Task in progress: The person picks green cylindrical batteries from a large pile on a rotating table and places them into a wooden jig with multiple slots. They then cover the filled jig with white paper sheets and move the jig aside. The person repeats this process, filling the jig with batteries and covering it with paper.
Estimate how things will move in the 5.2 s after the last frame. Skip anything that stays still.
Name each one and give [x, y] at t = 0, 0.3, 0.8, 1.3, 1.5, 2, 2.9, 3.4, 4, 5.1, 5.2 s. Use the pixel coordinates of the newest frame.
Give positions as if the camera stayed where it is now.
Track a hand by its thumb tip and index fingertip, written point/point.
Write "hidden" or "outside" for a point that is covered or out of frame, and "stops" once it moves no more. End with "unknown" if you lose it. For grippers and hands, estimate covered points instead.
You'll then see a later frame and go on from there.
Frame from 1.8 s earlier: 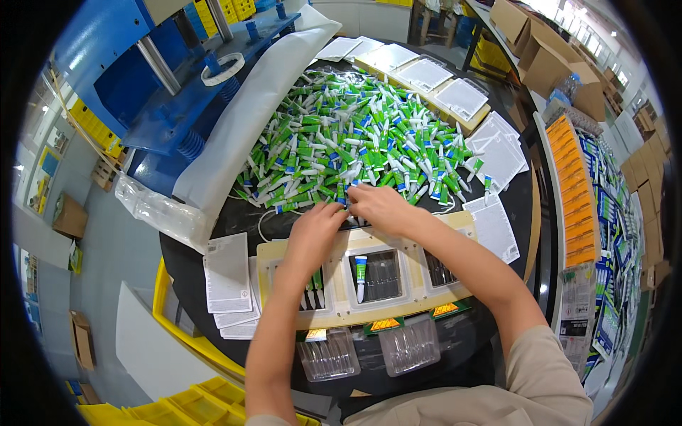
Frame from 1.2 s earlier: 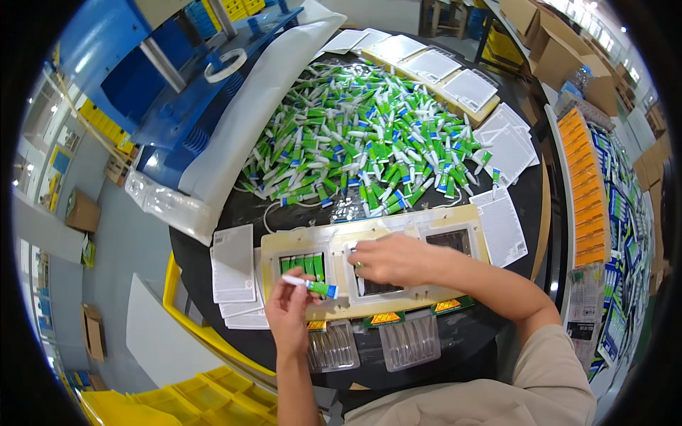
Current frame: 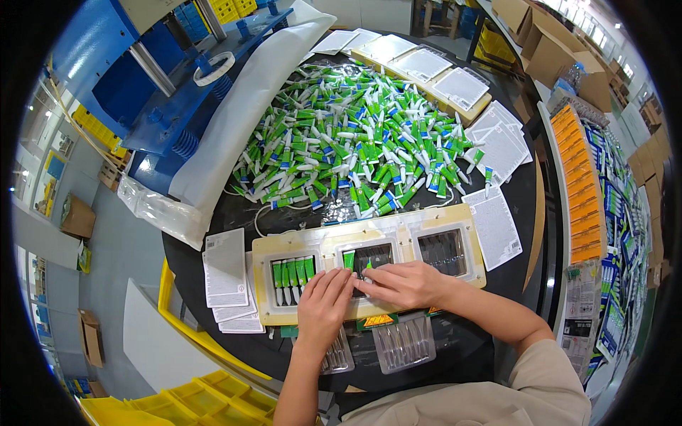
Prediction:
green glue tube: hidden hidden hidden hidden hidden hidden hidden [350, 254] [379, 263] [386, 262] [392, 264]
green glue tube: hidden hidden hidden hidden hidden hidden hidden hidden [401, 257] [444, 266] [444, 268]
left hand: [347, 294]/[352, 274] [347, 297]/[354, 276] [339, 292]/[343, 271] [337, 291]/[341, 270] [340, 293]/[344, 271] [344, 300]/[353, 281] [353, 205]/[356, 203] [353, 262]/[353, 244] [367, 297]/[376, 279] [388, 275]/[375, 275] [390, 275]/[378, 275]
right hand: [381, 287]/[367, 277] [377, 288]/[366, 273] [375, 296]/[368, 286] [377, 290]/[364, 278] [378, 292]/[366, 279] [381, 232]/[375, 220] [384, 284]/[380, 276] [378, 200]/[365, 196] [409, 280]/[402, 264] [441, 273]/[443, 261] [440, 274]/[441, 262]

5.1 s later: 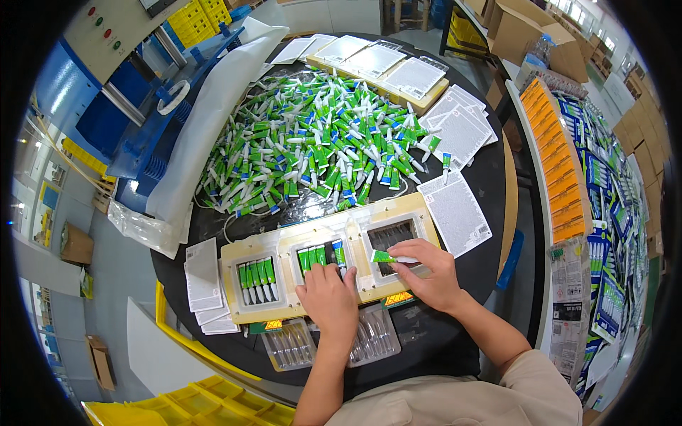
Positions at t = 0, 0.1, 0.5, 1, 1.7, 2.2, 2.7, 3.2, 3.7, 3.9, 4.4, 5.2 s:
green glue tube: [340, 258] [346, 259] [328, 267] [332, 259] stops
green glue tube: [392, 258] [392, 259] [379, 256] [346, 259] [338, 253] [341, 261] stops
green glue tube: hidden hidden hidden hidden hidden hidden [344, 177] [378, 251] stops
green glue tube: hidden hidden hidden hidden hidden hidden hidden [314, 225] [385, 245] stops
green glue tube: hidden hidden hidden hidden hidden hidden hidden hidden [384, 174] [413, 229] [396, 242] [396, 244]
left hand: [349, 271]/[336, 271] [351, 270]/[338, 271] [332, 283]/[325, 272] [350, 288]/[340, 274] [339, 294]/[329, 272] [349, 300]/[338, 274] [303, 196]/[310, 184] [305, 238]/[304, 227] [386, 264]/[388, 255] [398, 272]/[390, 255] [383, 279]/[382, 257] [333, 205]/[330, 204]
right hand: [395, 265]/[393, 252] [393, 266]/[391, 254] [383, 264]/[378, 252] [362, 281]/[351, 264] [342, 282]/[334, 260] [347, 204]/[347, 198] [346, 176]/[344, 168] [393, 245]/[382, 231] [399, 186]/[399, 178] [427, 244]/[425, 231] [397, 259]/[401, 247] [414, 227]/[410, 218]

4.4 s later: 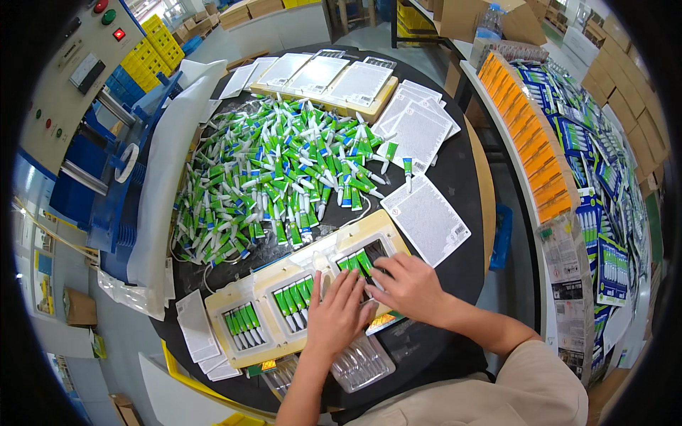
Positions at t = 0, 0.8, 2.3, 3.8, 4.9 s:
green glue tube: hidden [298, 246] [377, 266] stops
green glue tube: hidden [369, 235] [380, 259] [385, 264] [385, 264]
white-backed printed card: [425, 219] [425, 219] [425, 219] [305, 314] [384, 374]
white-backed printed card: [197, 325] [197, 325] [197, 325] [202, 328] [246, 335]
left hand: [365, 302]/[358, 281] [297, 241]/[295, 239] [384, 310]/[373, 272] [220, 362]/[211, 351] [276, 357]/[276, 348]
right hand: [372, 282]/[374, 270] [383, 246]/[377, 238] [393, 279]/[387, 266] [334, 345]/[320, 333] [419, 399]/[400, 364]

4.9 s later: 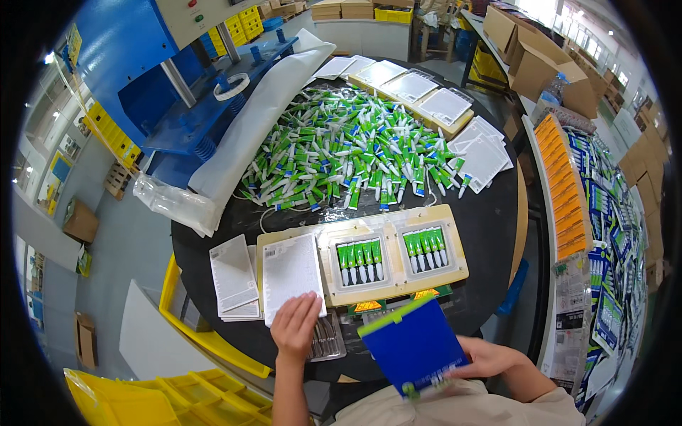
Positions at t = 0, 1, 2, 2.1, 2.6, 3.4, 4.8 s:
white-backed printed card: [413, 346] [370, 257] [360, 269] stops
white-backed printed card: [483, 160] [483, 160] [483, 160] [483, 160] [496, 158] [432, 258] [428, 256]
left hand: [311, 309]/[317, 299] [321, 324]/[319, 303] [357, 312]/[336, 274] [368, 311]/[350, 269] [386, 313]/[375, 274] [383, 314]/[373, 274] [321, 280]/[302, 248]
right hand: [439, 377]/[425, 345] [369, 304]/[358, 284] [469, 206]/[459, 173] [493, 178]/[479, 157] [521, 163]/[520, 158] [410, 292]/[410, 275] [394, 261]/[397, 230]

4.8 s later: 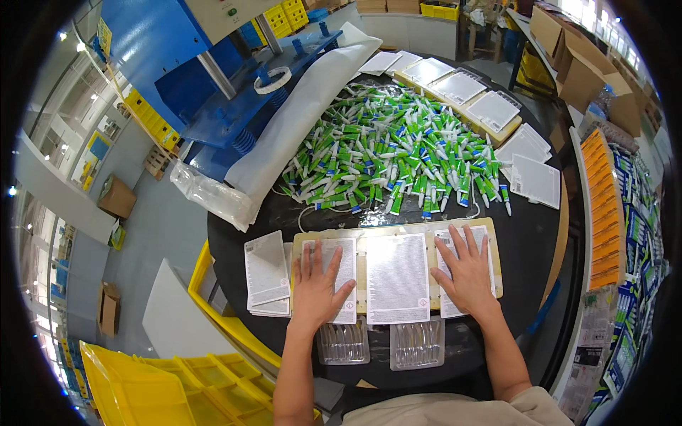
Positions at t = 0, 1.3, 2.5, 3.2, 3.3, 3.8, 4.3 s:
round black rotary table: [384, 211] [395, 204] [396, 210] stops
sealed blister pack of tubes: [458, 87] [458, 87] [492, 209] [466, 212] [464, 212] [438, 292] hidden
sealed blister pack of tubes: [426, 71] [426, 71] [426, 71] [457, 215] [455, 213] [429, 292] hidden
sealed blister pack of tubes: [492, 111] [492, 111] [492, 111] [330, 272] [327, 271] [404, 249] hidden
clear plastic blister tray: hidden [360, 345] [360, 345] [360, 345] [360, 345] [360, 345] [354, 332]
left hand: [354, 283]/[338, 249] [281, 359]/[294, 346] [343, 335]/[317, 302] [321, 323]/[333, 295] [308, 316]/[320, 297] [406, 307]/[425, 293] [355, 368]/[351, 352]
right hand: [430, 272]/[437, 240] [518, 332]/[509, 331] [505, 272]/[512, 243] [497, 265]/[498, 242] [516, 257]/[516, 240] [512, 291]/[505, 285] unknown

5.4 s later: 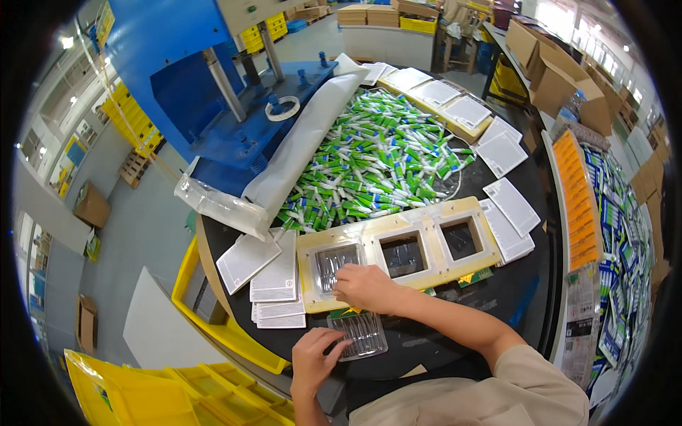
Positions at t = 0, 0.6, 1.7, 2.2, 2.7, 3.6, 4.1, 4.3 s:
clear plastic blister tray: [340, 268] [340, 268] [399, 255] [398, 256] [399, 254] stops
clear plastic blister tray: hidden hidden [401, 256] [401, 257] [402, 254] [461, 237] stops
left hand: [349, 342]/[342, 334] [356, 322]/[340, 298] [403, 321]/[400, 300] [406, 317]/[403, 297] [403, 315]/[404, 290] [412, 306]/[405, 283] [409, 300]/[404, 276] [347, 268]/[339, 252]
right hand: [340, 296]/[343, 292] [336, 290]/[339, 286] [404, 289]/[405, 280] [404, 285]/[401, 282] [403, 268]/[401, 268] [454, 266]/[455, 257] [436, 260]/[436, 227] [446, 260]/[445, 229]

